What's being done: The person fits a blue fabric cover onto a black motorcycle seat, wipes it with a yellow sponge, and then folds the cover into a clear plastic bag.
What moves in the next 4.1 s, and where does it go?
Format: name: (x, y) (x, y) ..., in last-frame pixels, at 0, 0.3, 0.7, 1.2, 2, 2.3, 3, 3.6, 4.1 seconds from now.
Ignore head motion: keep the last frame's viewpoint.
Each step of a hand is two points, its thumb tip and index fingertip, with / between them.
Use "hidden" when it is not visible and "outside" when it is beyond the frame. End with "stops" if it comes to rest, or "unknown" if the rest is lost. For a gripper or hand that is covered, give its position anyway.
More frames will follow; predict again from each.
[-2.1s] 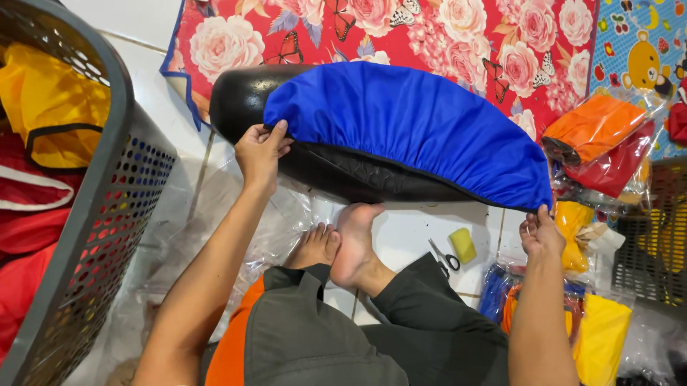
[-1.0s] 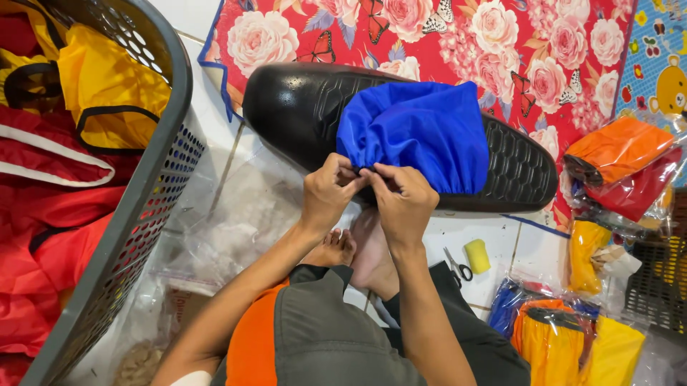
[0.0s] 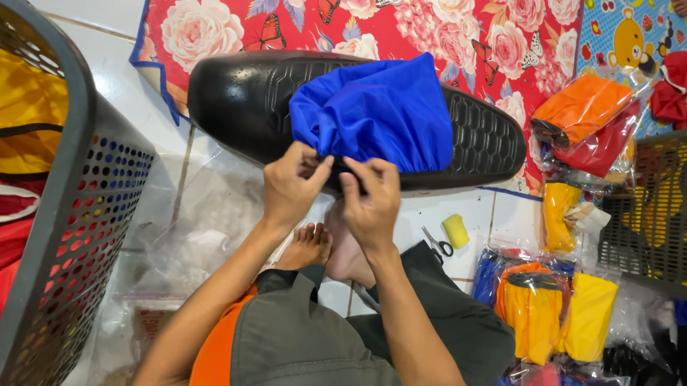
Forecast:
blue fabric seat cover: (376, 114) (381, 112) (400, 115) (388, 128) (396, 120) (413, 129) (412, 128) (389, 108) (387, 109)
left hand: (331, 159)/(317, 157) (340, 118)/(326, 117) (337, 121)/(328, 123) (311, 153)/(303, 152) (323, 155)/(313, 154) (367, 163)/(366, 160) (378, 188)/(386, 148) (365, 181)/(370, 159) (353, 164)/(362, 161)
right hand: (346, 174)/(347, 163) (402, 185)/(403, 177) (456, 190)/(471, 177) (442, 202)/(438, 192) (356, 139)/(353, 105) (390, 144)/(374, 132) (451, 172)/(444, 181) (380, 168)/(374, 140) (363, 153)/(369, 130)

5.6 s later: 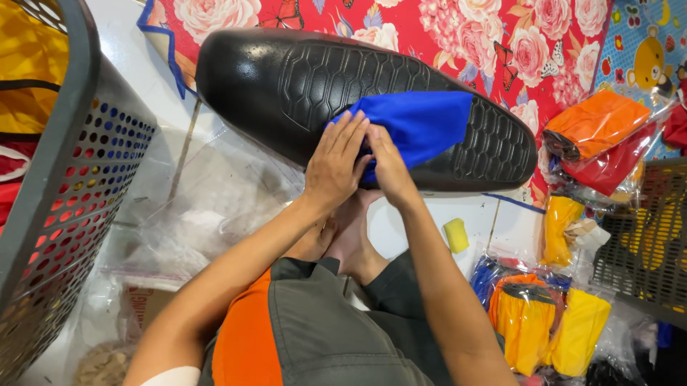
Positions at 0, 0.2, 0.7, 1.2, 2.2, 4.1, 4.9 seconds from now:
blue fabric seat cover: (406, 127) (407, 127) (384, 133) (381, 133) (388, 137) (396, 102) (396, 102)
clear plastic bag: hidden hidden hidden hidden hidden (216, 214) (204, 254)
left hand: (367, 148)/(365, 119) (364, 152)/(359, 116) (361, 157)/(352, 117) (361, 156)/(348, 119) (361, 162)/(339, 130) (226, 241)/(211, 218) (202, 245)/(185, 233)
right hand: (375, 132)/(356, 124) (402, 137)/(385, 122) (407, 117)/(410, 86) (400, 121)/(406, 88) (481, 326)/(489, 314) unknown

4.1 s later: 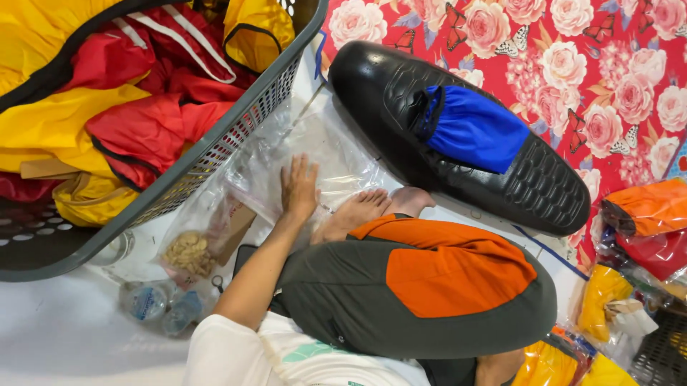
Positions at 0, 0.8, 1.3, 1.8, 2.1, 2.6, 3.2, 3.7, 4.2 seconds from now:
clear plastic bag: (322, 166) (323, 168) (424, 89) (496, 157) (510, 198) (530, 193) (513, 211) (545, 205) (533, 177)
left hand: (318, 191)/(318, 167) (325, 161)/(321, 146) (582, 126)/(611, 93) (550, 260)/(544, 254) (539, 318)/(550, 291) (541, 260)/(563, 264) (485, 171)/(500, 164) (532, 140)/(529, 136) (561, 108)/(580, 100)

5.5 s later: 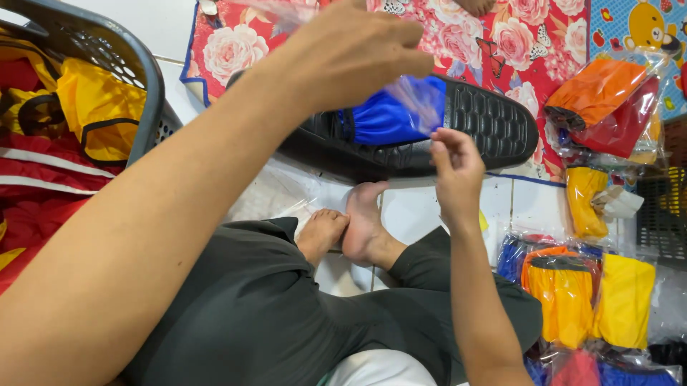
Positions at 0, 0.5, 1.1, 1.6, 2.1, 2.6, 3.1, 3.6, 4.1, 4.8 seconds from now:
blue fabric seat cover: (395, 112) (395, 112) (409, 134) (423, 222) (376, 209) (384, 201) (375, 204) (375, 189) (382, 187) (408, 225)
clear plastic bag: (392, 86) (379, 60) (360, 23) (376, 72) (371, 94) (387, 90) (402, 94) (396, 92) (367, 88) (356, 95)
left hand: (395, 67)/(403, 68) (358, 27)/(362, 24) (346, 22)/(370, 11) (381, 124)/(382, 98) (365, 140)/(381, 134) (376, 151)/(394, 137) (371, 153)/(404, 149) (371, 138)/(369, 126) (366, 144)/(333, 119) (342, 125)/(336, 119)
right hand: (432, 151)/(437, 136) (391, 107)/(378, 53) (406, 127)/(405, 107) (434, 209)/(435, 198) (386, 201)/(388, 185) (389, 196)/(397, 177) (388, 185)/(393, 180) (384, 172)/(396, 170) (385, 173)/(399, 165) (421, 217)/(421, 211)

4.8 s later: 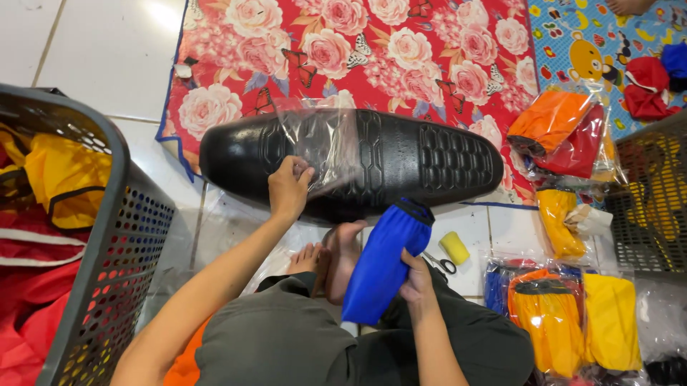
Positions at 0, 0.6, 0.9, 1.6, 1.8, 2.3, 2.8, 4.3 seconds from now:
blue fabric seat cover: (386, 261) (336, 237) (364, 239) (348, 262) (350, 257) (339, 253) stops
clear plastic bag: (320, 145) (340, 144) (340, 145) (340, 157) (334, 151) (339, 153) (336, 160) (328, 159)
left hand: (310, 172)/(304, 167) (332, 194)/(327, 172) (327, 205)/(323, 171) (331, 191)/(329, 183) (331, 188)/(330, 179) (326, 189)/(296, 175) (338, 210)/(324, 190) (334, 220)/(327, 213)
right hand: (398, 251)/(398, 245) (341, 233)/(344, 201) (367, 225)/(374, 211) (353, 252)/(354, 231) (356, 241)/(359, 230) (342, 237)/(347, 228) (343, 239)/(347, 232) (357, 235)/(353, 231)

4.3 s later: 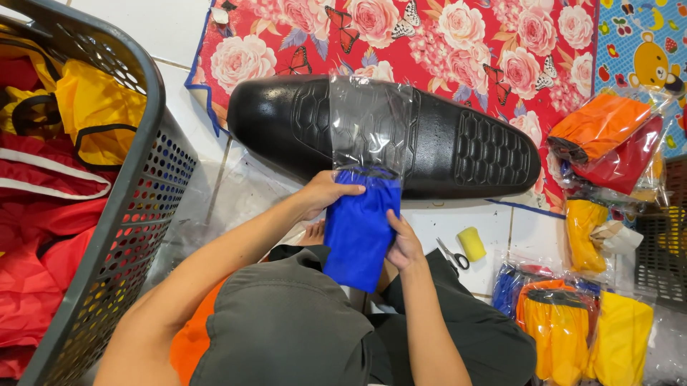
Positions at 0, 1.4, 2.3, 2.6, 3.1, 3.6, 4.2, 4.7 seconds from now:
blue fabric seat cover: (362, 228) (371, 203) (366, 165) (359, 130) (358, 127) (357, 127) (349, 133) (353, 137)
clear plastic bag: (371, 129) (360, 128) (357, 129) (359, 131) (358, 130) (358, 132) (349, 136) (353, 142)
left hand: (367, 192)/(359, 184) (360, 171)/(353, 173) (361, 183)/(354, 183) (358, 183)/(353, 183) (346, 191)/(347, 183) (351, 184)/(341, 176) (327, 183)/(329, 193) (332, 194)/(326, 196)
right hand: (386, 211)/(382, 207) (435, 231)/(404, 211) (385, 214)/(401, 201) (376, 178)/(392, 167) (382, 184)/(388, 181) (394, 206)/(403, 193) (331, 145)/(348, 115) (327, 152)/(343, 124)

